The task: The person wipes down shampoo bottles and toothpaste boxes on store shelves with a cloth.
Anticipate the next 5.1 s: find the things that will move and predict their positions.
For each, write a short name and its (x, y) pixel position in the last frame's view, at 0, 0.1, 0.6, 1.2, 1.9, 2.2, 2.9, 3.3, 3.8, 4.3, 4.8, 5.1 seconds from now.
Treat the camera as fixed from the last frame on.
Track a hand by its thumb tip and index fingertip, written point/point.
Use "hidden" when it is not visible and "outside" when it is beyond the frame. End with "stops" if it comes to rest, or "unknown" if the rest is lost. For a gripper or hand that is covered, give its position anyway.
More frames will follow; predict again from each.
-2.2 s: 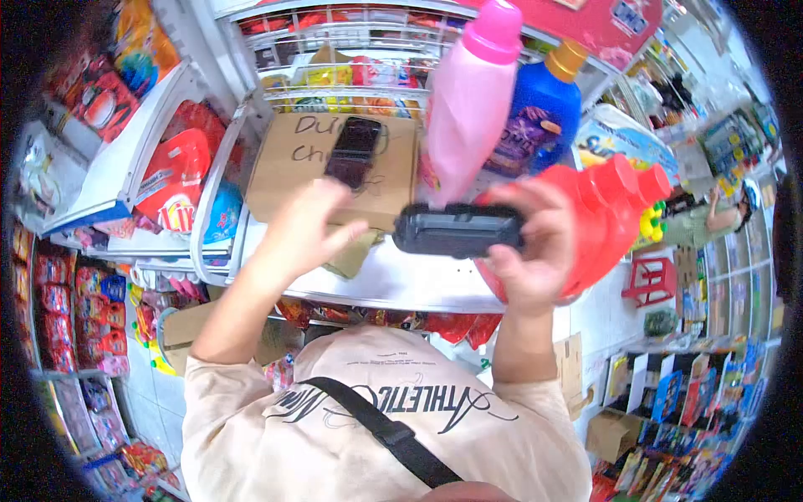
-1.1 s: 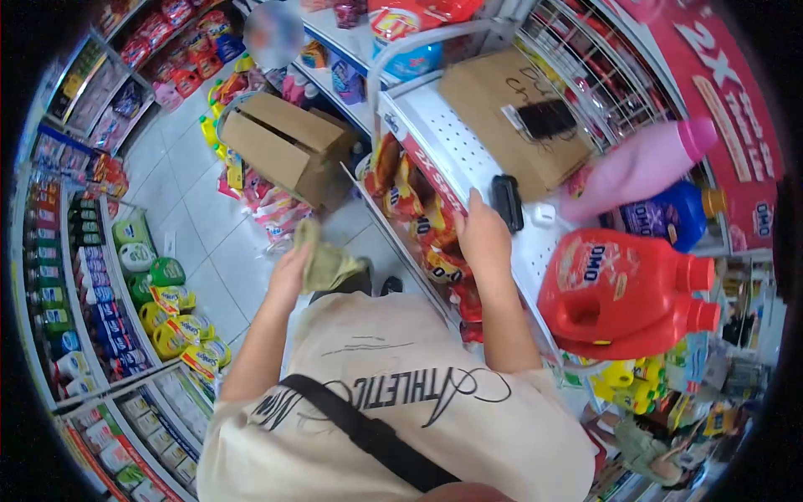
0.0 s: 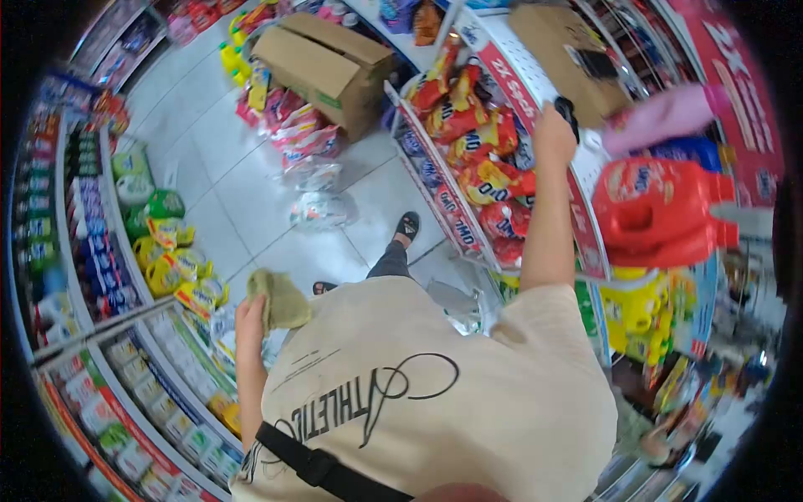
olive green cloth: (280, 301) (257, 311) (234, 317) (301, 210) (270, 179) (261, 198) (267, 244) (258, 242) (250, 235) (232, 230) (245, 234) (251, 221)
white earbud case: (591, 139) (591, 139) (591, 139) (593, 136) (383, 103) (278, 169) (268, 226) (265, 220) (258, 204) (243, 199) (251, 213) (280, 172)
left hand: (261, 295)/(268, 292) (236, 308)/(244, 305) (212, 312)/(220, 308) (278, 200)/(289, 203) (209, 171)/(245, 156) (219, 182)/(244, 160) (253, 217)/(252, 189) (239, 209)/(244, 184) (241, 214)/(239, 176) (195, 207)/(214, 180) (226, 201)/(231, 182) (206, 195)/(226, 178)
right hand: (542, 114)/(546, 114) (543, 116)/(547, 114) (535, 115)/(549, 104) (584, 138)/(599, 146) (390, 140)/(404, 72) (298, 202)/(282, 134) (286, 249)/(253, 202) (283, 240)/(250, 194) (274, 225)/(245, 177) (267, 225)/(235, 167) (272, 236)/(238, 189) (303, 176)/(272, 148)

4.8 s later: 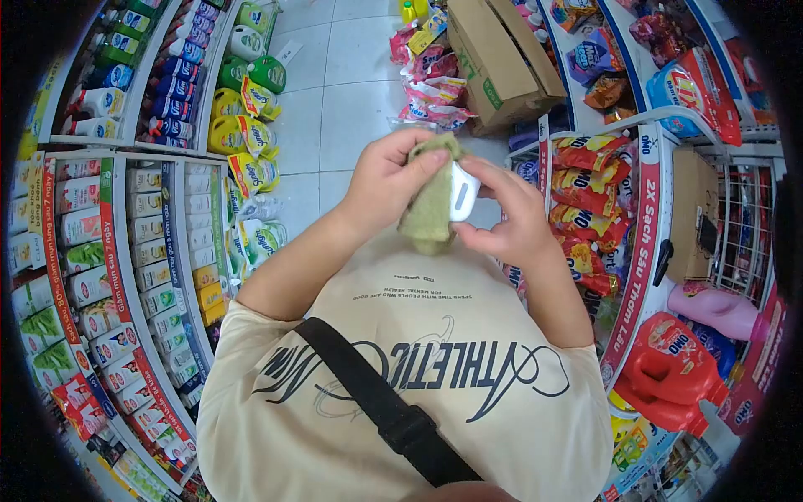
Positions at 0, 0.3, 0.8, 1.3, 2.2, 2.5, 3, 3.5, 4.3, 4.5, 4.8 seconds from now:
olive green cloth: (428, 198) (439, 188) (452, 189) (442, 171) (280, 148) (190, 162) (253, 56) outside outside outside outside
white earbud case: (462, 192) (524, 188) (589, 179) (680, 284) hidden hidden hidden hidden hidden hidden hidden
left hand: (440, 159)/(449, 142) (417, 134)/(442, 132) (431, 135)/(450, 136) (424, 134)/(430, 123) (262, 127)/(275, 124) (172, 149)/(183, 137) (216, 101)/(223, 91) outside outside outside outside
right hand: (461, 224)/(465, 162) (552, 217)/(516, 152) (608, 193)/(581, 167) (684, 276)/(686, 279) (495, 104)/(510, 76) (258, 126)/(263, 107) (262, 41)/(264, 36) outside outside outside outside

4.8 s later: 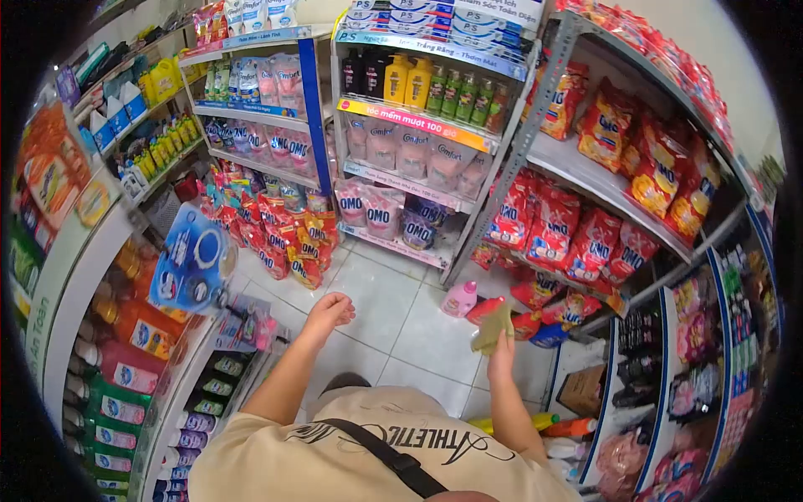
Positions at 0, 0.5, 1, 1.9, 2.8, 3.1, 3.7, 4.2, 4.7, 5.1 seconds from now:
olive green cloth: (492, 329) (475, 233) (439, 169) (433, 139) (421, 126) (415, 120) (414, 126) (414, 117) (412, 132) (412, 145)
yellow pump shampoo bottle: (418, 85) (418, 85) (418, 85) (412, 84) (414, 120) (411, 146) (413, 159) (410, 137) (409, 159) (405, 150)
left hand: (346, 298)/(349, 301) (356, 156)/(354, 157) (417, 71)/(404, 63) (414, 70)/(409, 67) (428, 103)/(420, 97) (407, 115)/(399, 112) (409, 121)/(402, 123) (423, 109)/(414, 109) (409, 102)/(407, 105) (379, 109)/(370, 113)
right hand: (505, 330)/(500, 324) (488, 221)/(484, 220) (452, 158)/(447, 161) (445, 133)/(438, 134) (415, 114)/(395, 118) (426, 124)/(406, 121) (427, 140)/(410, 127) (430, 140)/(414, 123) (431, 144)/(405, 164) (434, 128)/(414, 132)

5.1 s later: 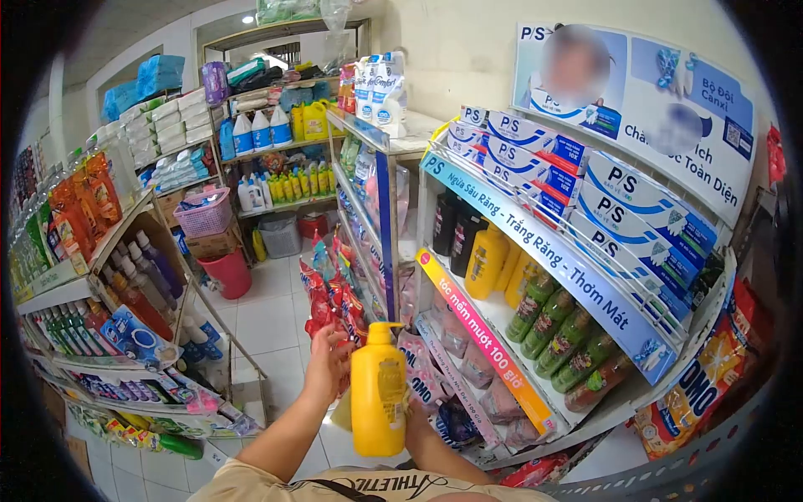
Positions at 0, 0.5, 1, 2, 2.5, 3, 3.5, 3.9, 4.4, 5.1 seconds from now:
olive green cloth: (343, 412) (404, 346) (444, 350) (441, 344) (427, 395) (424, 402) (415, 383) (404, 364) (405, 400) (410, 389)
yellow pump shampoo bottle: (378, 394) (408, 384) (398, 392) (420, 400) (415, 372) (416, 371) (389, 368) (368, 417) (396, 360) (381, 383)
left hand: (332, 335)/(338, 327) (381, 418)/(377, 374) (357, 403)/(375, 383) (373, 420)/(396, 402) (377, 398)/(372, 370) (393, 424)/(401, 371) (385, 409)/(377, 371) (390, 399)/(371, 367) (393, 407)/(378, 361) (357, 394)/(386, 396)
right hand: (414, 402)/(383, 389) (449, 377)/(440, 359) (460, 363)/(445, 353) (474, 385)/(448, 360) (419, 403)/(427, 359) (405, 412)/(447, 362) (400, 397)/(422, 359) (429, 379)/(400, 374) (423, 376)/(408, 365) (413, 382)/(389, 370)

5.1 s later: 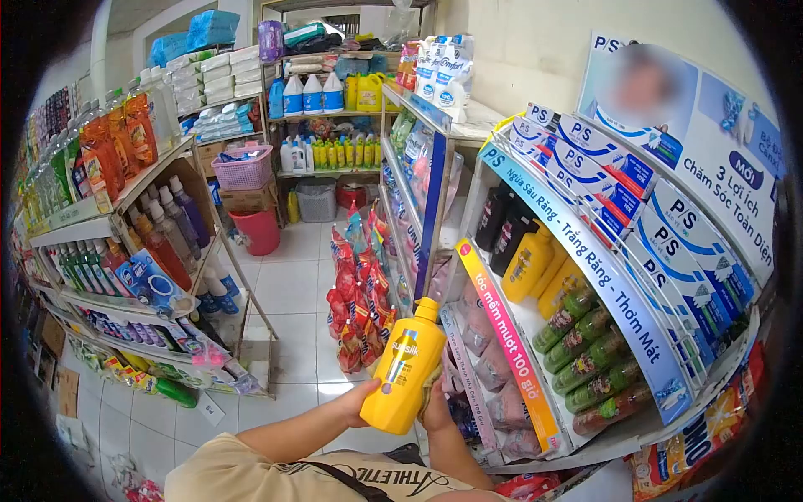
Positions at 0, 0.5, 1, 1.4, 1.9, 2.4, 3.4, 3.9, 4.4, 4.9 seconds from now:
olive green cloth: (433, 383) (447, 402) (414, 398) (458, 339) (468, 277) (441, 267) (411, 279) (398, 284) (380, 283) (379, 281)
yellow pump shampoo bottle: (404, 371) (422, 380) (460, 364) (496, 335) (473, 276) (432, 239) (517, 250) (513, 241) (483, 244) (483, 244)
left hand: (378, 379)/(406, 385) (400, 391)/(418, 376) (436, 362)/(447, 382) (456, 345)/(461, 345) (450, 291)/(469, 289) (426, 263)/(446, 281) (401, 314)/(399, 317) (398, 292)/(406, 274) (388, 269)/(383, 271) (380, 271)/(385, 268)
right hand: (438, 377)/(415, 359) (472, 376)/(460, 345) (478, 360)/(505, 339) (488, 352)/(534, 337) (454, 292)/(497, 285) (430, 249)/(476, 252) (520, 281)/(548, 261) (539, 262)/(561, 249) (522, 227)/(541, 220) (496, 238)/(509, 226)

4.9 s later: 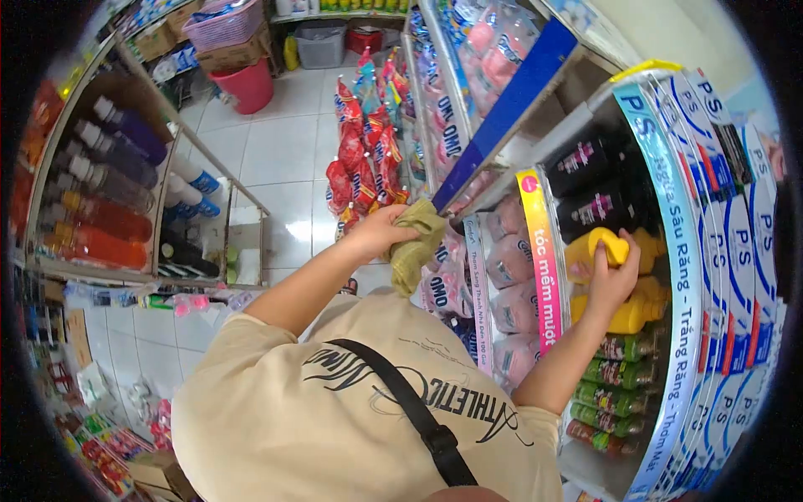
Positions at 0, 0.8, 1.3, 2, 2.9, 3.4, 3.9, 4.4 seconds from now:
olive green cloth: (415, 243) (371, 230) (230, 182) (250, 241) (239, 207) (228, 189) (223, 188) (185, 165)
yellow pump shampoo bottle: (595, 254) (399, 268) (294, 227) (231, 208) (275, 226) (266, 194) (198, 200) (213, 197)
left hand: (419, 233)/(426, 219) (330, 274)/(380, 218) (215, 233)/(255, 173) (212, 213)/(228, 204) (225, 222)/(250, 199) (279, 234)/(222, 206) (194, 227)/(163, 218) (186, 233)/(181, 211)
right hand: (603, 244)/(623, 234) (375, 250)/(393, 237) (233, 210)/(255, 179) (188, 211)/(195, 183) (235, 219)/(228, 197) (234, 157)/(224, 148) (224, 193)/(207, 175) (228, 220)/(212, 222)

